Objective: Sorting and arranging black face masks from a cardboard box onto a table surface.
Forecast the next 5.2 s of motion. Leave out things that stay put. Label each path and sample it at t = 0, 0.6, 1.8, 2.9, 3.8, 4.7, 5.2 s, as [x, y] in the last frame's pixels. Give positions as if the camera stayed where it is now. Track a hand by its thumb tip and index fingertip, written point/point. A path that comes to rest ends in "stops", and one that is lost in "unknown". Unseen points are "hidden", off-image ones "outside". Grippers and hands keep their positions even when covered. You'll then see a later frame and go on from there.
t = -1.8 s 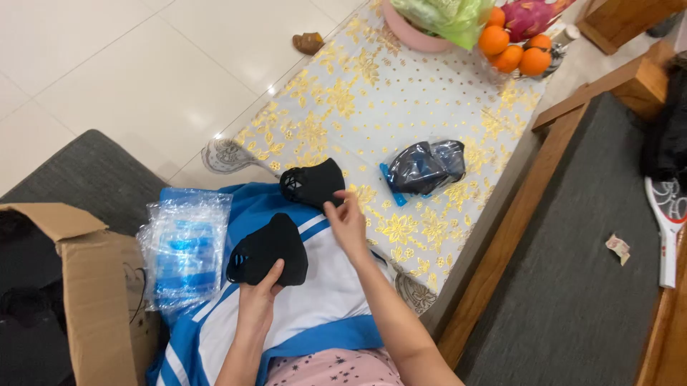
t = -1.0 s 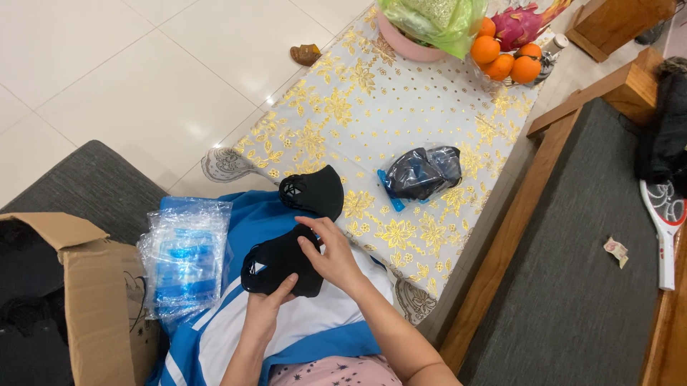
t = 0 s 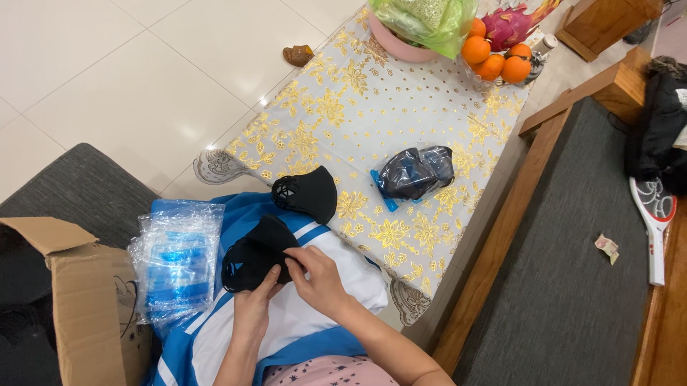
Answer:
stack of black face masks: [258, 261] [251, 258] [265, 257] [274, 267] [257, 260] [257, 263] [264, 263]
black face mask: [266, 249] [300, 195] [307, 190] [307, 190] [307, 190] hidden hidden
black face mask: hidden hidden hidden [275, 264] [264, 250] [309, 193] [309, 192]
left hand: [277, 268]/[268, 254] [265, 273]/[254, 257] [278, 272]/[269, 257] [291, 278]/[280, 258] [278, 269]/[266, 256] [276, 271]/[264, 261] [281, 272]/[270, 261]
right hand: [289, 260]/[284, 253] [316, 204]/[322, 201] [315, 209]/[314, 207] [292, 241]/[282, 221] [290, 258]/[288, 256] [327, 204]/[331, 200] [328, 204]/[341, 197]

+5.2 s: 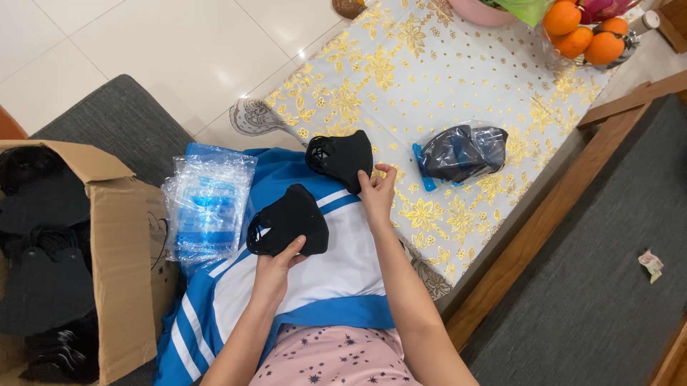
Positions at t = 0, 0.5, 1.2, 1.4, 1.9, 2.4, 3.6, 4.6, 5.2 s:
stack of black face masks: [290, 223] [300, 222] [308, 236] [308, 236] [287, 221] [288, 222] [295, 222] [309, 237] [287, 224]
black face mask: hidden [301, 219] [307, 233] [308, 233] [298, 210] [298, 211] [343, 156] stops
black face mask: hidden hidden hidden hidden hidden hidden hidden [310, 232] [297, 212]
left hand: [306, 236]/[296, 222] [319, 234]/[311, 222] [328, 246]/[318, 243] [327, 245]/[317, 239] [310, 230]/[301, 224] [307, 235]/[297, 224] [313, 237]/[304, 228] [325, 240]/[314, 234] [310, 225]/[302, 224]
right hand: [362, 173]/[376, 168] [323, 217]/[328, 194] [327, 211]/[322, 197] [326, 212]/[324, 207] [318, 229]/[317, 222] [326, 211]/[328, 201] [362, 175]/[378, 167] [333, 208]/[332, 201] [316, 230]/[311, 220]

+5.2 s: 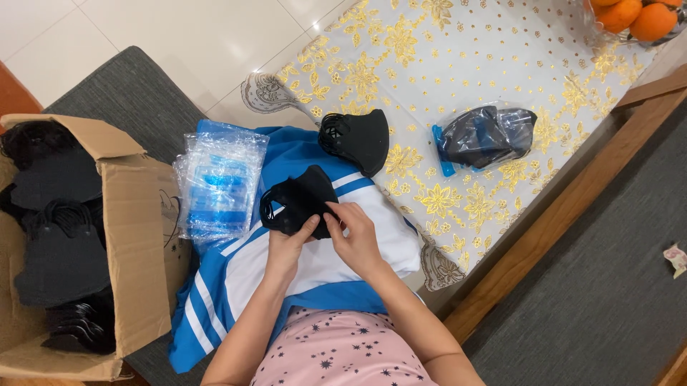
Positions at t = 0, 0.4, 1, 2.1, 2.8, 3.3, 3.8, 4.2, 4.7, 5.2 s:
stack of black face masks: [297, 207] [298, 206] [302, 205] [311, 207] [318, 217] [299, 205] [297, 203] [299, 204] [302, 205] [311, 207]
black face mask: [308, 197] [343, 161] [358, 138] [357, 135] [357, 135] [357, 135] [357, 135] hidden hidden hidden
black face mask: hidden hidden hidden [313, 205] [319, 216] [310, 196] [344, 153] [358, 136] stops
left hand: [321, 208]/[313, 207] [315, 211]/[303, 204] [318, 215]/[305, 203] [329, 214]/[318, 204] [334, 227]/[327, 219] [321, 212]/[315, 207] [314, 211]/[306, 203] [314, 214]/[306, 204] [318, 217]/[310, 206] [325, 218]/[319, 207]
right hand: [327, 214]/[322, 204] [353, 176]/[357, 171] [373, 157]/[380, 152] [336, 199]/[343, 170] [340, 195]/[333, 181] [332, 208]/[330, 198] [364, 170]/[361, 163] [377, 154]/[380, 147] [376, 154]/[388, 144] [339, 189]/[342, 167]

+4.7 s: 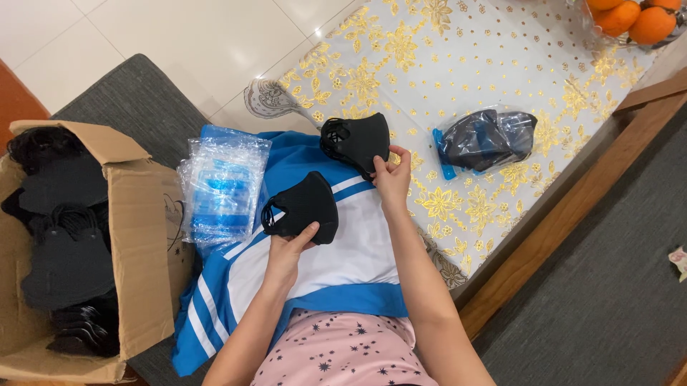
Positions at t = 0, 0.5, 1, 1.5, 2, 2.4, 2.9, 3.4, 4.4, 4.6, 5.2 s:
stack of black face masks: [304, 209] [312, 211] [319, 217] [302, 209] [303, 215] [303, 211] [306, 211] [309, 212] [309, 214] [299, 209] [298, 206]
black face mask: hidden [314, 210] [320, 215] [313, 203] [329, 182] [357, 142] [358, 142] [358, 143] [357, 142] [357, 142] hidden
black face mask: hidden hidden hidden hidden hidden hidden hidden hidden [313, 210] [310, 199] [352, 141]
left hand: [320, 221]/[312, 210] [327, 222]/[320, 211] [334, 229]/[330, 222] [323, 221]/[319, 217] [318, 215]/[312, 211] [316, 218]/[310, 211] [320, 219]/[314, 212] [320, 219]/[315, 211] [326, 225]/[321, 219] [320, 217]/[316, 212] [310, 219]/[304, 212]
right hand: [377, 158]/[389, 149] [340, 193]/[343, 172] [338, 198]/[338, 177] [332, 206]/[331, 195] [349, 188]/[350, 182] [376, 157]/[379, 153] [377, 157]/[387, 151] [374, 163]/[388, 155] [333, 202]/[333, 192] [329, 210]/[328, 200] [368, 160]/[368, 156]

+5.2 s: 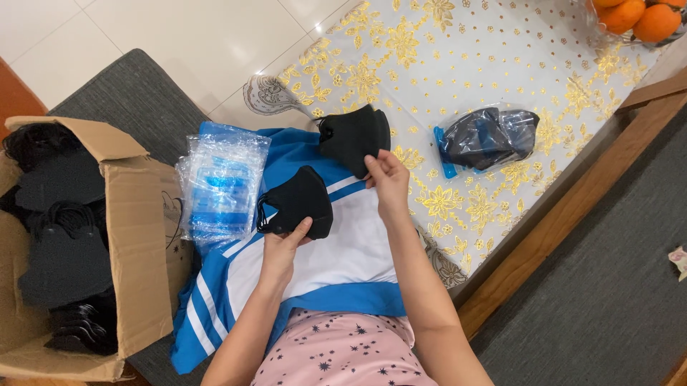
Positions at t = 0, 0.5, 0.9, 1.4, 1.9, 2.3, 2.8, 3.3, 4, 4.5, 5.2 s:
stack of black face masks: [298, 205] [303, 206] [303, 208] [305, 210] [314, 210] [320, 213] [319, 220] [302, 206] [298, 206] [301, 206] [316, 210]
black face mask: hidden hidden hidden hidden [317, 209] [321, 212] [321, 218] [311, 197] [359, 139] stops
left hand: [311, 218]/[304, 211] [317, 218]/[310, 210] [318, 219]/[311, 212] [318, 221]/[311, 214] [327, 223]/[322, 215] [331, 227]/[327, 218] [332, 228]/[327, 223] [319, 216]/[315, 211] [311, 218]/[305, 209] [316, 218]/[308, 208] [327, 223]/[323, 213]
right hand: [368, 158]/[369, 154] [377, 155]/[381, 149] [378, 155]/[384, 147] [378, 155]/[391, 147] [350, 183]/[352, 171] [341, 203]/[340, 173] [339, 196]/[336, 188] [331, 214]/[329, 204] [376, 154]/[380, 149] [378, 155]/[390, 145] [358, 179]/[359, 167]

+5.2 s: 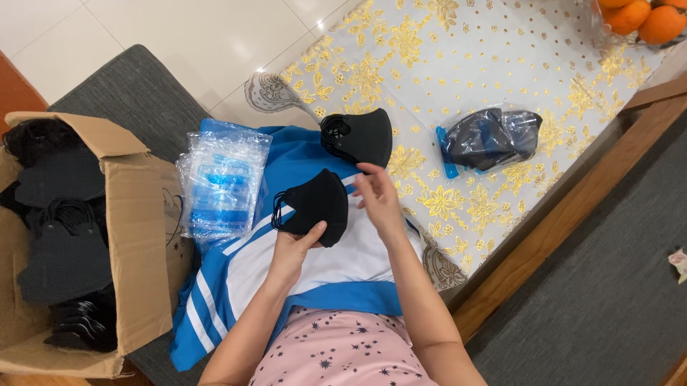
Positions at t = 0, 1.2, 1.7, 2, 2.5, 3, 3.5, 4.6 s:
stack of black face masks: [316, 208] [300, 208] [301, 205] [302, 205] [307, 205] [320, 207] [323, 220] [304, 205]
black face mask: [317, 207] [312, 198] [351, 146] [360, 138] [360, 139] [361, 140] [361, 140] hidden
black face mask: hidden hidden [301, 205] [302, 205] [307, 205] [321, 206] [325, 217] [348, 152]
left hand: [327, 221]/[322, 211] [320, 216]/[316, 212] [316, 216]/[308, 210] [316, 217]/[307, 211] [319, 219]/[311, 211] [331, 218]/[326, 212] [340, 232]/[329, 242] [319, 221]/[311, 218]
right hand: [358, 177]/[359, 166] [328, 214]/[325, 199] [362, 165]/[362, 161] [377, 154]/[380, 149] [378, 157]/[395, 148] [336, 203]/[341, 176] [342, 197]/[341, 179] [366, 166]/[364, 163]

